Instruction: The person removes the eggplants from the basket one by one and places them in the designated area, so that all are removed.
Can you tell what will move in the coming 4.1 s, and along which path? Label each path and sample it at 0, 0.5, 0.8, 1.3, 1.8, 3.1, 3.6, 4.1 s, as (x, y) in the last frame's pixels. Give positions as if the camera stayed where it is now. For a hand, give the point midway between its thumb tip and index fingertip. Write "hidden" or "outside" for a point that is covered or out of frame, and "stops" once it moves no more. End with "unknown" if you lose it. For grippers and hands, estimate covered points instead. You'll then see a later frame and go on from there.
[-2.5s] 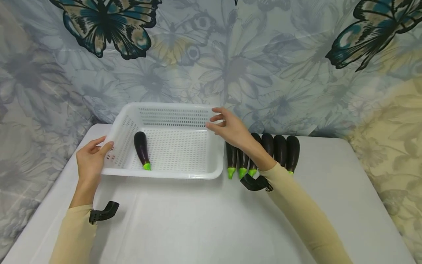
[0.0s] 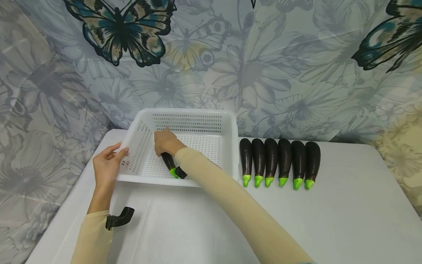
dark purple eggplant with green stem: (167, 158) (170, 153) (171, 147) (181, 139) (191, 133) (256, 137) (307, 141) (332, 159)
right hand: (163, 147) (165, 139) (164, 134) (175, 126) (189, 116) (265, 115) (322, 123) (344, 142)

